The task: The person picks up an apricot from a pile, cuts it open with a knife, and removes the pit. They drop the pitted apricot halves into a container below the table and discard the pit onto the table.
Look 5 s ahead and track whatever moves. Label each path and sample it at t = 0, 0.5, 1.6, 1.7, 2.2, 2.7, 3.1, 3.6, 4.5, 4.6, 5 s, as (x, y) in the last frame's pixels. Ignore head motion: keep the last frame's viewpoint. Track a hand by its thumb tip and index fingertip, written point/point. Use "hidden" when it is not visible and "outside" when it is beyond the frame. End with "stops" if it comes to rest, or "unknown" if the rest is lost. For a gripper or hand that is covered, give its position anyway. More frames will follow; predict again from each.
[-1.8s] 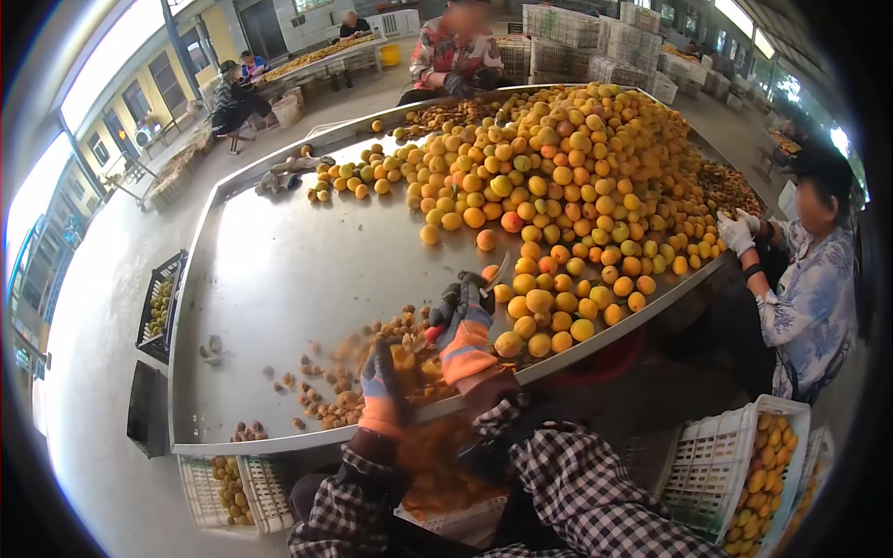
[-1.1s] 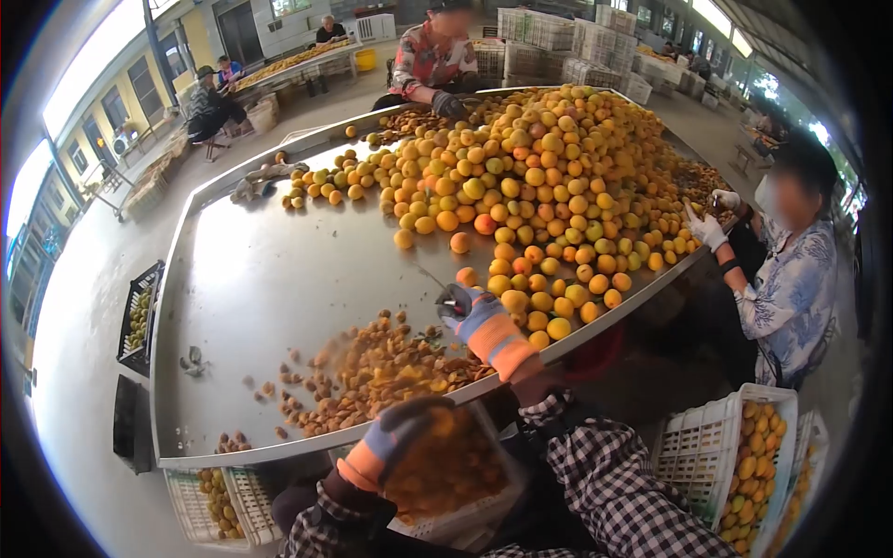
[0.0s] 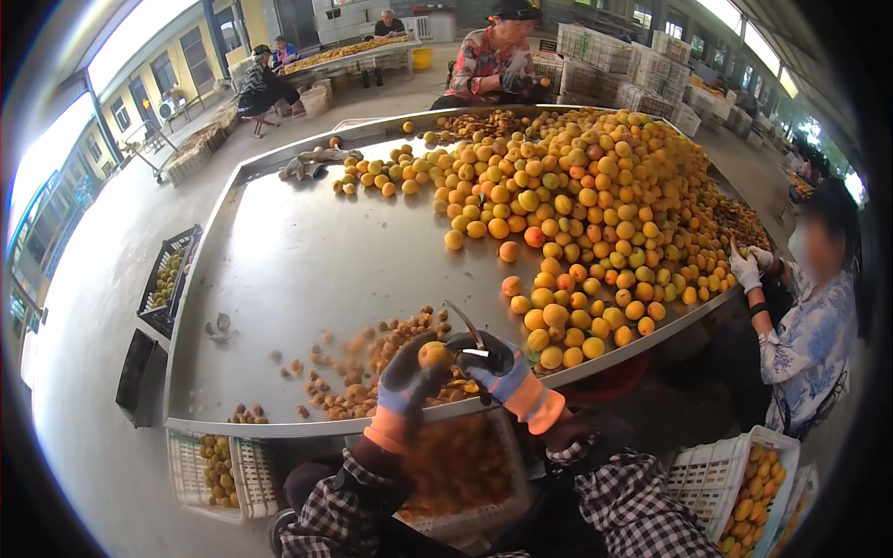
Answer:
curved paring knife: (467, 326) (460, 362) (455, 351) (449, 351) (449, 344) (566, 288) (534, 284) (515, 300) (438, 368) stops
yellow apricot: (434, 357) (437, 359) (410, 361) (406, 362) (317, 396) hidden hidden hidden hidden hidden hidden
yellow-orange apricot: (555, 315) (555, 315) (555, 315) (555, 315) (555, 315) (536, 319) (520, 323) (498, 327) (418, 371) stops
left hand: (441, 366)/(433, 338) (438, 371)/(435, 341) (401, 356)/(423, 353) (399, 353)/(418, 356) (299, 385)/(323, 370) (183, 461)/(188, 451) (302, 388)/(316, 366) (435, 371)/(433, 347) (428, 387)/(423, 349) stops
right hand: (459, 363)/(455, 344) (465, 383)/(457, 366) (456, 383)/(451, 368) (452, 382)/(447, 369) (446, 370)/(439, 364) (547, 314)/(552, 307) (541, 321)/(549, 295) (508, 338)/(513, 314) (460, 391)/(455, 367) (461, 392)/(456, 369) (453, 397)/(446, 375)

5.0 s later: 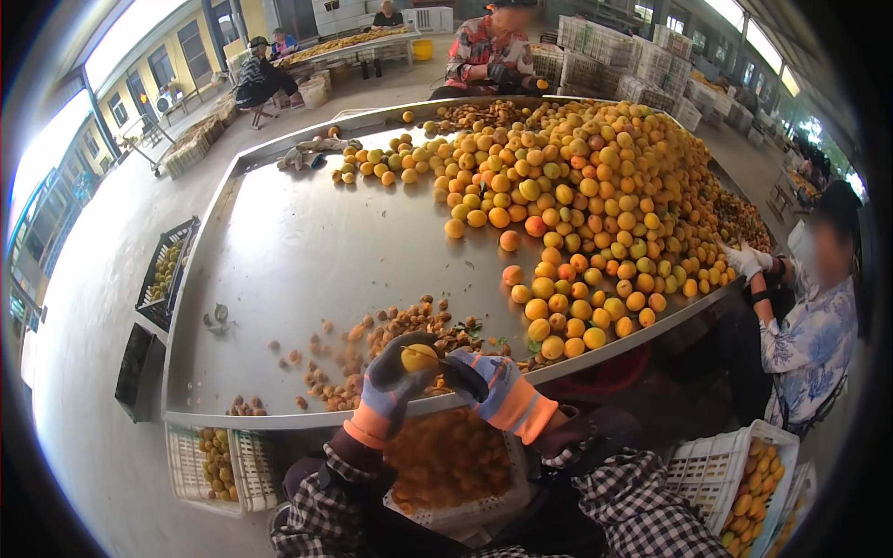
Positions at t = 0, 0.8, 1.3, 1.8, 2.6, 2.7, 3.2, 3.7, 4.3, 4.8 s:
curved paring knife: (440, 360) hidden hidden hidden hidden hidden hidden hidden hidden (550, 288)
yellow-orange apricot: (419, 359) (410, 371) (399, 362) (403, 359) (401, 350) (398, 349) (410, 339) (411, 351) (427, 346) (455, 381)
left hand: (433, 373)/(430, 338) (428, 390)/(421, 352) (393, 368)/(418, 347) (391, 352)/(422, 357) (384, 336)/(422, 355) (372, 336)/(414, 351) (403, 339)/(417, 337) (415, 345)/(425, 341) (400, 348)/(417, 328) (467, 389)/(466, 366)
right hand: (456, 385)/(450, 362) (434, 393)/(431, 379) (414, 392)/(408, 364) (409, 393)/(410, 367) (406, 383)/(414, 365) (406, 385)/(413, 364) (429, 370)/(433, 327) (415, 381)/(405, 346) (460, 381)/(441, 336) (518, 298)/(501, 296)

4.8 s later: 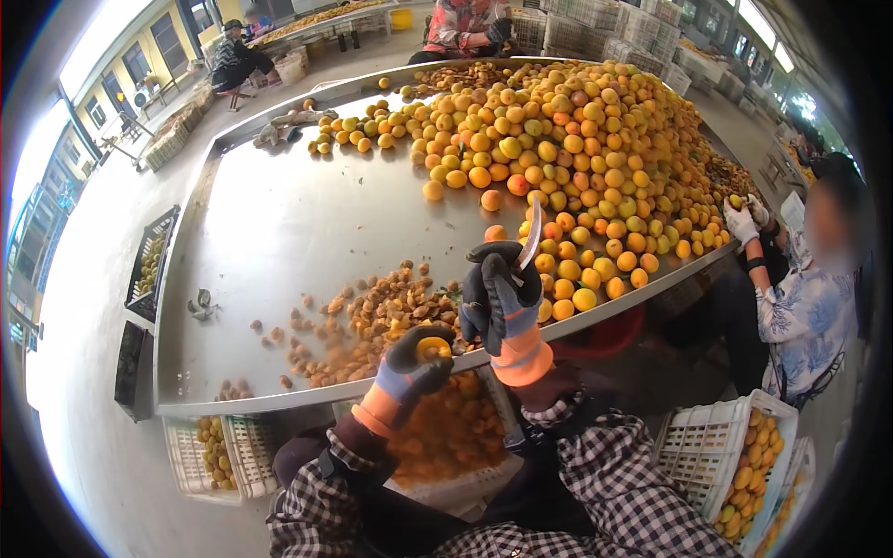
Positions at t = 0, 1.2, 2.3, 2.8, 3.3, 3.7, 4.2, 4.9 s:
curved paring knife: (529, 244) (499, 242) (473, 271) (468, 270) (488, 237) (479, 239) (461, 229) (410, 268)
yellow-orange apricot: (434, 350) (434, 347) (429, 348) (428, 353) (432, 362) (424, 364) (397, 324) (373, 309)
left hand: (447, 358)/(445, 333) (447, 354)/(445, 334) (451, 354)/(441, 331) (448, 354)/(438, 334) (435, 348)/(424, 332) (433, 348)/(427, 327) (396, 296)/(397, 293) (357, 292)/(369, 287)
right hand: (493, 257)/(476, 255) (461, 267)/(446, 253) (431, 295)/(426, 272) (444, 275)/(429, 263) (464, 254)/(446, 248) (461, 254)/(438, 253) (437, 244)/(422, 241) (394, 300)/(404, 277)

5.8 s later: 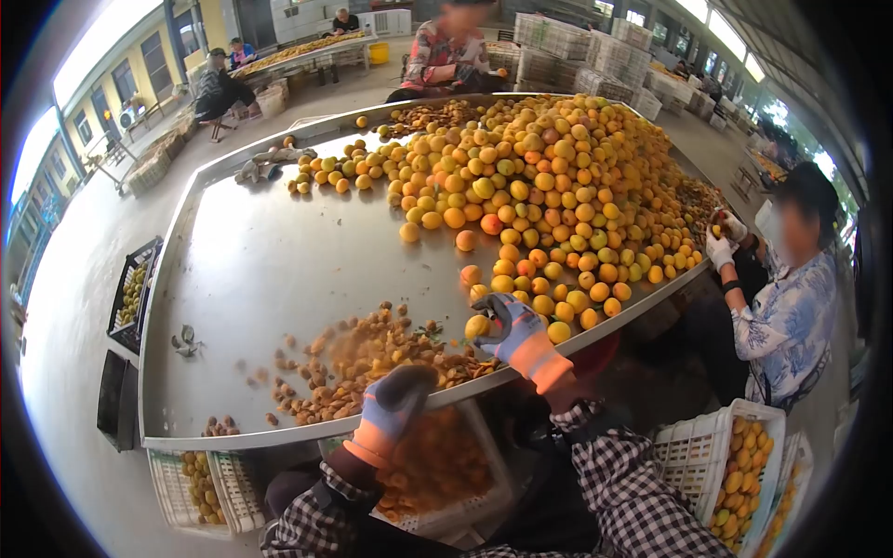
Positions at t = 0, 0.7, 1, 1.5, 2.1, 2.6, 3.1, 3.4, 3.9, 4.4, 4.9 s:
curved paring knife: (407, 328) (423, 342) (433, 336) (425, 356) (406, 376) (400, 385) hidden hidden hidden hidden hidden
yellow apricot: (477, 328) (404, 369) (402, 369) (395, 377) (379, 382) (379, 390) (375, 378) (376, 372) (374, 371) (372, 360) (367, 361)
left hand: (428, 389)/(429, 372) (417, 378)/(406, 352) (412, 378)/(403, 353) (414, 391)/(393, 355) (395, 397)/(386, 356) (390, 404)/(387, 368) (380, 387)/(382, 356) (395, 386)/(395, 362) (375, 375)/(398, 363) (357, 355)/(387, 352) (354, 345)/(387, 351)
right hand: (481, 335)/(483, 302) (421, 379)/(414, 348) (423, 375)/(419, 347) (413, 383)/(408, 357) (423, 393)/(411, 371) (418, 410)/(404, 390) (406, 397)/(399, 380) (396, 399)/(388, 377) (392, 398)/(385, 384) (384, 391)/(387, 373) (383, 386)/(383, 374)

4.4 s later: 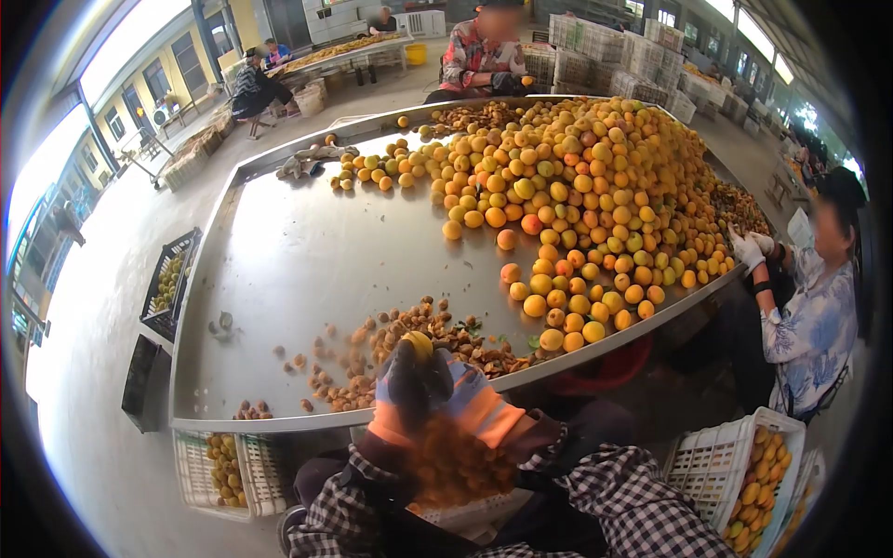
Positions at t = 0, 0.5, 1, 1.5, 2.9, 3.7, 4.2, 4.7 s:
curved paring knife: hidden hidden hidden hidden (535, 281) (511, 276) (512, 291) (542, 277)
yellow apricot: (416, 346) (412, 347) (429, 345) (414, 343) (454, 374) hidden hidden hidden
left hand: (400, 342)/(428, 341) (397, 333)/(429, 340) (435, 356)/(424, 330) (417, 352)/(407, 329) (466, 385)/(461, 358) (453, 377)/(452, 362) (448, 366)/(447, 352) (443, 350)/(445, 343)
right hand: (422, 379)/(427, 363) (422, 375)/(422, 364) (428, 367)/(426, 344) (416, 363)/(410, 331) (502, 297)/(489, 288) (482, 292)/(480, 287) (490, 289)/(483, 298) (480, 290)/(475, 311)

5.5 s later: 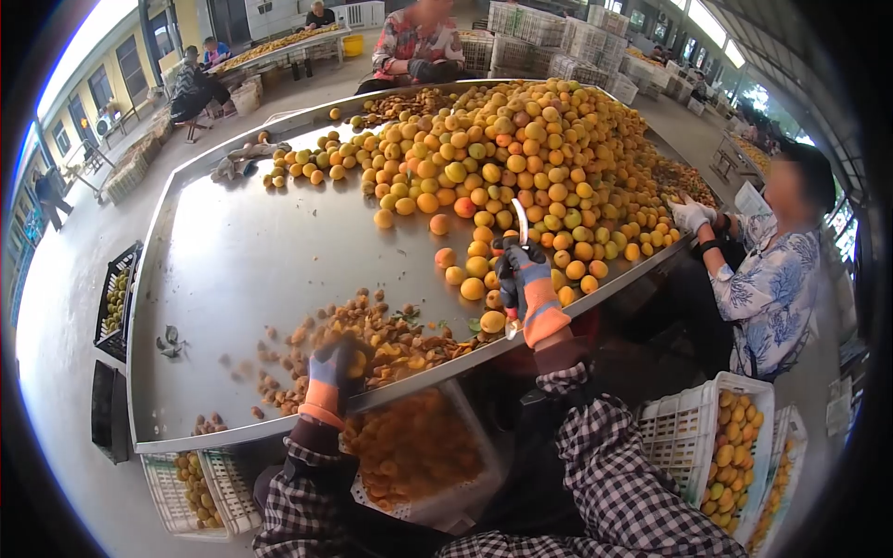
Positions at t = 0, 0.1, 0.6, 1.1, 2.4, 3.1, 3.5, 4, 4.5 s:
curved paring knife: (522, 233) (504, 249) (473, 299) (393, 307) hidden hidden hidden hidden hidden
orange apricot: (491, 321) (491, 321) (485, 319) (385, 339) (352, 349) (348, 351) (351, 352) (347, 350) (342, 349)
left hand: (348, 338)/(361, 349) (349, 334)/(364, 352) (414, 392)/(424, 388) (391, 360)/(379, 329) (357, 361)/(349, 332) (348, 366)/(356, 342) (356, 370)/(357, 336) (354, 365)/(350, 342) (348, 356)/(347, 330)
right hand: (510, 242)/(502, 248) (491, 265)/(495, 266) (488, 317)/(495, 305) (390, 346)/(389, 332) (380, 377)/(373, 361) (368, 380)/(358, 366) (365, 380)/(353, 360) (365, 382)/(356, 359) (354, 383)/(349, 368)

